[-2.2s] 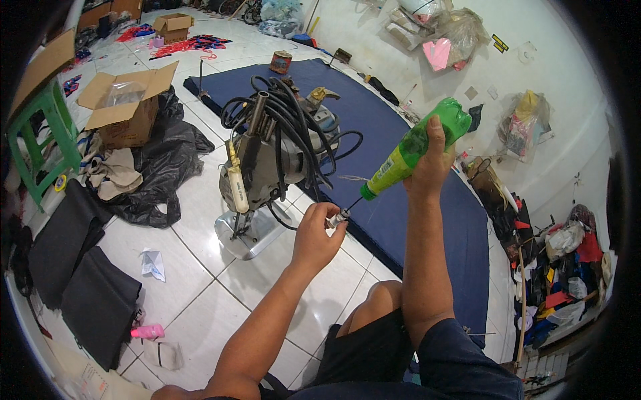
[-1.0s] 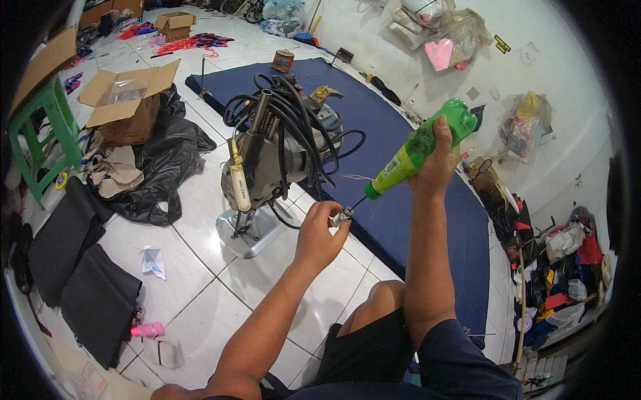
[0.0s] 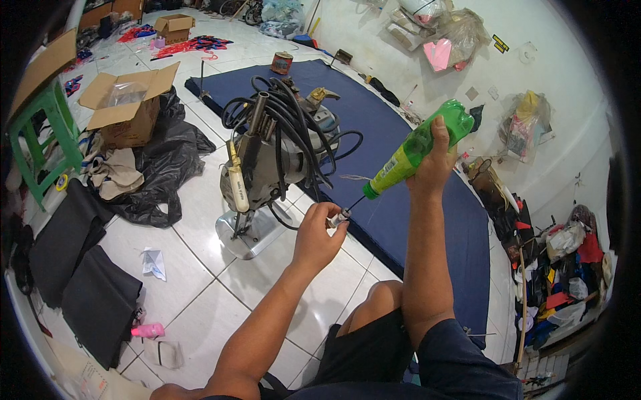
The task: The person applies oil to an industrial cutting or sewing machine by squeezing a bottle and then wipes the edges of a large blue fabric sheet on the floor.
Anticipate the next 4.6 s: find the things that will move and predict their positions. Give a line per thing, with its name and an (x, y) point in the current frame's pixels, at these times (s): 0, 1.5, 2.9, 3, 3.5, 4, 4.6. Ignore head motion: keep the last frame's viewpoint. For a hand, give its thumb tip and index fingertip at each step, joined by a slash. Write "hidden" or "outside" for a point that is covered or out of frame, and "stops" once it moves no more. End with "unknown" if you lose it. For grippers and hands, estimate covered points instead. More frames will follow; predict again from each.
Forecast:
green plastic oil bottle with nozzle: (419, 149) (393, 168) (401, 159) (399, 159) (396, 159) stops
small metal oil cup: (340, 216) (331, 206) (259, 208) stops
left hand: (345, 224)/(337, 211) (338, 213)/(327, 201) (268, 210)/(258, 203) (270, 209)/(260, 202) stops
right hand: (440, 119)/(434, 119) (422, 147)/(400, 150) (424, 163)/(403, 155) (423, 163)/(403, 155) (421, 159)/(401, 154) (419, 155)/(398, 153) (418, 154)/(398, 152)

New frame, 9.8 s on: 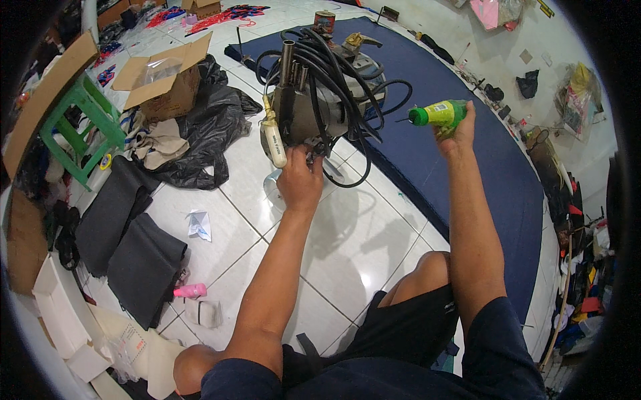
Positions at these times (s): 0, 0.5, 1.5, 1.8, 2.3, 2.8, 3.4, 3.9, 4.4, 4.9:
green plastic oil bottle with nozzle: (440, 114) (436, 112) (440, 115) (442, 117) (447, 119) (448, 120) (445, 118) (447, 118) (420, 186) (373, 220)
left hand: (320, 158)/(308, 148) (320, 156)/(308, 147) (327, 150)/(289, 143) (328, 147)/(267, 131) (325, 147)/(273, 125) (331, 145)/(278, 123) (318, 161)/(305, 155) (324, 160)/(312, 153) (351, 201)/(345, 188) (380, 228)/(372, 213)
right hand: (471, 101)/(450, 104) (469, 100)/(449, 102) (469, 100)/(450, 102) (471, 101)/(452, 103) (475, 103)/(455, 105) (476, 104)/(457, 105) (474, 102)/(454, 104) (476, 103)/(455, 104) (430, 165)/(410, 173) (378, 234)/(379, 218)

